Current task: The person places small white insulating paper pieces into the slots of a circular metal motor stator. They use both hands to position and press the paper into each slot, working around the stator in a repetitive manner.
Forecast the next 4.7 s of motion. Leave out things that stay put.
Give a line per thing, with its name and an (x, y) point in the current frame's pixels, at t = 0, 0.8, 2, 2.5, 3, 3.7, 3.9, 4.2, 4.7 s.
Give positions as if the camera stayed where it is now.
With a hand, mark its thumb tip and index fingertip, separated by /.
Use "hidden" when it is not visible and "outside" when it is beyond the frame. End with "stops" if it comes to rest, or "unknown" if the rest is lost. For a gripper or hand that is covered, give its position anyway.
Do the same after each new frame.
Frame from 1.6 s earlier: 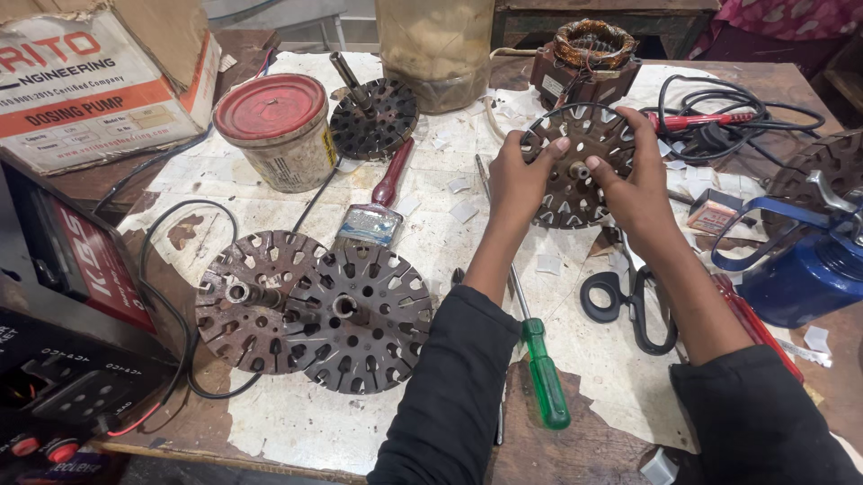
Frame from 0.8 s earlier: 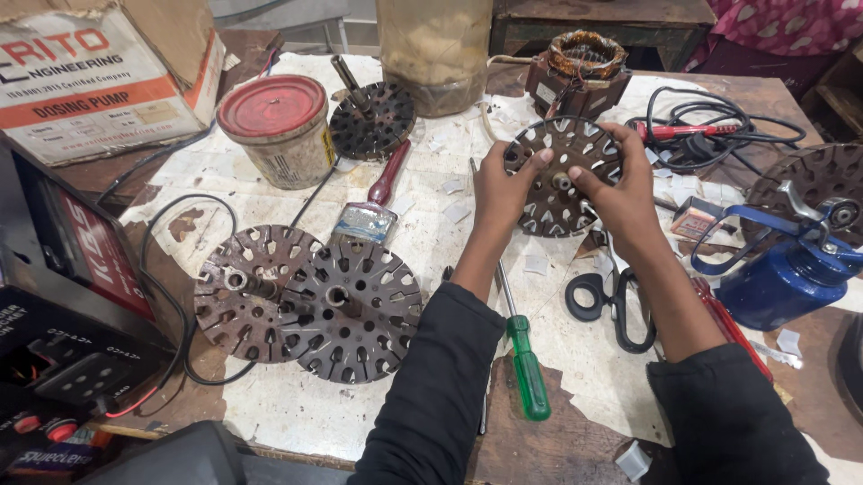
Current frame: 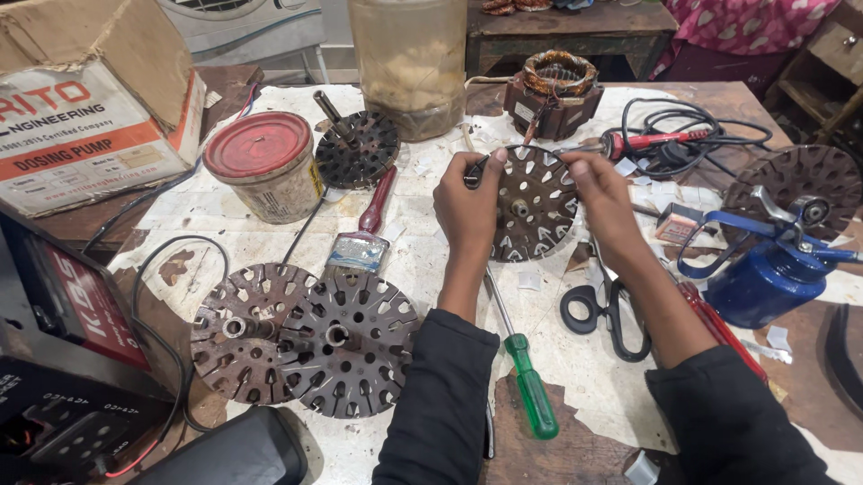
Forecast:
small white insulating paper piece: hidden hidden (593, 181) (611, 165) (598, 178) hidden hidden hidden hidden
right hand: (575, 167)/(563, 163) (579, 208)/(589, 196) (591, 182)/(593, 169) (619, 152)/(618, 155) (602, 181)/(594, 173) (617, 197)/(621, 178) (615, 198)/(619, 171) (597, 195)/(602, 175) (608, 193)/(604, 177)

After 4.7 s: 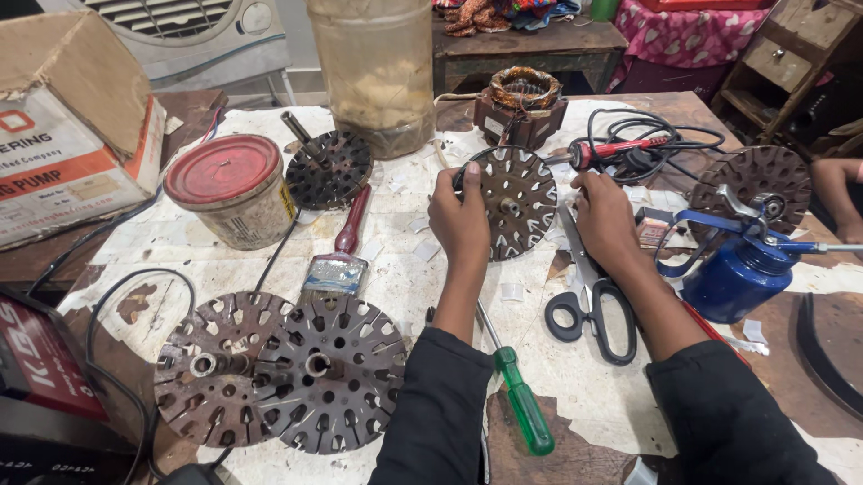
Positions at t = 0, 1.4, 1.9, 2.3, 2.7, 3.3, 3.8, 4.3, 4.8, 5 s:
small white insulating paper piece: hidden (546, 162) (502, 151) (489, 157) (479, 158) (482, 164) (488, 159) (503, 156) (514, 153) (519, 154)
left hand: (474, 164)/(467, 177) (466, 165)/(467, 151) (469, 162)/(476, 155) (482, 159)/(475, 155) (473, 159)/(469, 154) (476, 158)/(478, 152) (480, 159)/(484, 152) (484, 162)/(487, 157) (499, 163)/(507, 154) (504, 164)/(511, 152)
right hand: (582, 200)/(576, 185) (558, 153)/(554, 144) (516, 146)/(507, 144) (496, 157)/(492, 148) (498, 167)/(475, 135) (493, 189)/(482, 151) (502, 171)/(499, 157) (511, 158)/(514, 146) (525, 154)/(526, 139) (529, 155)/(528, 141)

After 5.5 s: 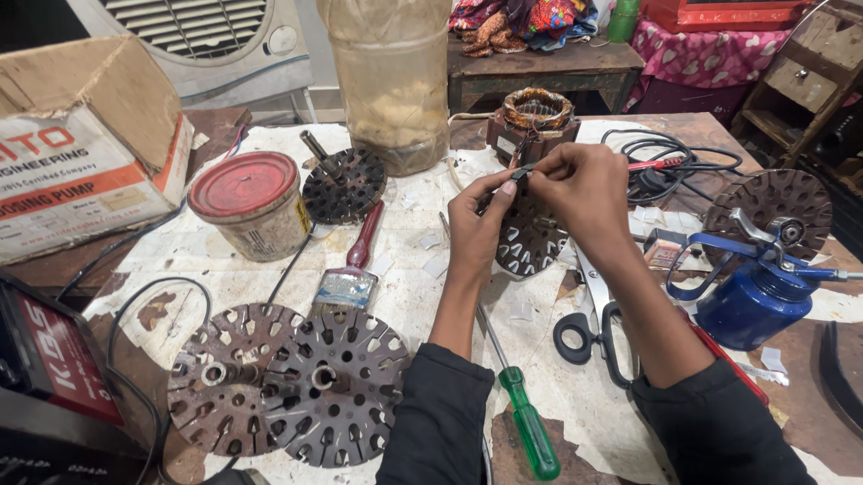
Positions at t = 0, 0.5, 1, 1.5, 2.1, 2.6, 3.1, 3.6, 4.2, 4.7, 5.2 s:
small white insulating paper piece: (527, 175) (530, 177) (545, 178) (544, 178) (531, 187) (538, 183) (545, 187) (537, 188) (534, 184) (534, 187) (520, 191)
left hand: (514, 186)/(519, 173) (517, 188)/(521, 175) (539, 208)/(535, 177) (534, 207)/(533, 177) (509, 195)/(508, 173) (515, 196)/(518, 172) (523, 197)/(527, 173) (511, 200)/(518, 177) (514, 200)/(518, 178) (503, 199)/(505, 178) (522, 202)/(513, 187)
right hand: (537, 175)/(541, 171) (542, 181)/(542, 169) (557, 181)/(558, 171) (552, 182)/(555, 170) (538, 189)/(541, 178) (546, 182)/(551, 175) (553, 188)/(558, 185) (542, 188)/(543, 182) (539, 182)/(546, 181) (544, 184)/(554, 147) (527, 193)/(521, 170)

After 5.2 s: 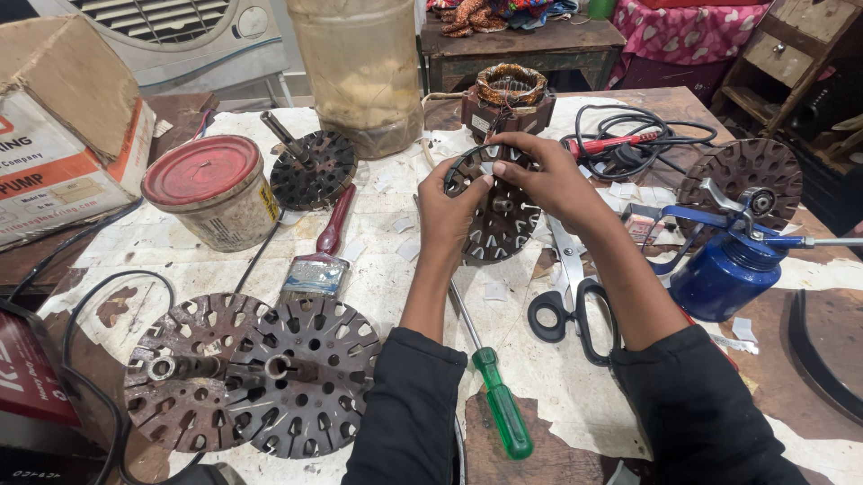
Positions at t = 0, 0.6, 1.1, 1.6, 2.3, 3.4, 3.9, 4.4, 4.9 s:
left hand: (490, 178)/(481, 163) (487, 172)/(480, 170) (486, 172)/(482, 170) (477, 169)/(479, 172) (486, 173)/(475, 179) (458, 156)/(466, 179) (485, 165)/(469, 176) (481, 167)/(465, 174) (478, 164)/(468, 174)

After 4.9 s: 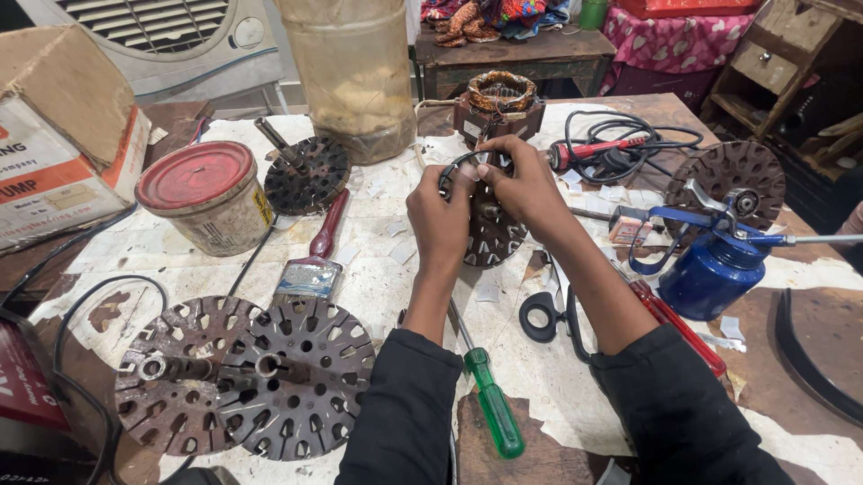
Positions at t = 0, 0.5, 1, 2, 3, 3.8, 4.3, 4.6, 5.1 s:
left hand: (468, 166)/(458, 177) (429, 156)/(437, 183) (403, 154)/(445, 173) (458, 159)/(454, 183) stops
right hand: (480, 167)/(485, 144) (499, 169)/(502, 183) (540, 188)/(551, 186) (557, 193)/(561, 171) (544, 202)/(548, 190) (542, 201)/(543, 186) (543, 200)/(542, 187) (544, 202)/(551, 190) (542, 204)/(556, 185)

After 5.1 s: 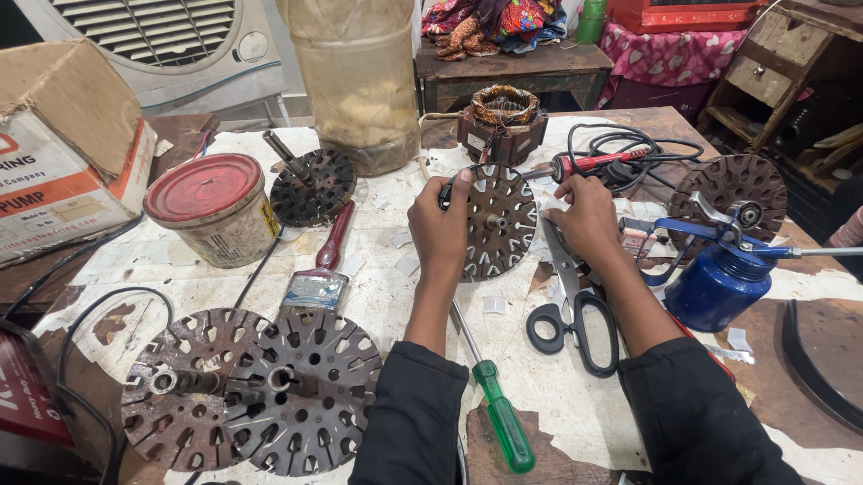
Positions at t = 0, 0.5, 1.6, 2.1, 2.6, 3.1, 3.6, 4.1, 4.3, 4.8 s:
small white insulating paper piece: hidden (551, 174) (489, 166) (478, 172) (475, 174) (542, 177) hidden hidden hidden hidden
small white insulating paper piece: hidden hidden hidden hidden hidden hidden hidden (557, 205) (536, 172) (503, 171)
left hand: (466, 171)/(462, 194) (467, 171)/(463, 194) (482, 174)/(481, 158) (475, 172)/(468, 161) (475, 172)/(471, 172) (456, 170)/(462, 167) (454, 168)/(457, 175) stops
right hand: (547, 216)/(561, 197) (546, 177)/(555, 169) (491, 159)/(489, 162) (489, 171)/(476, 167) (487, 180)/(478, 175) (540, 185)/(549, 167) (564, 211)/(570, 173) (544, 205)/(538, 198) (535, 178)/(530, 167) (513, 164)/(506, 152)

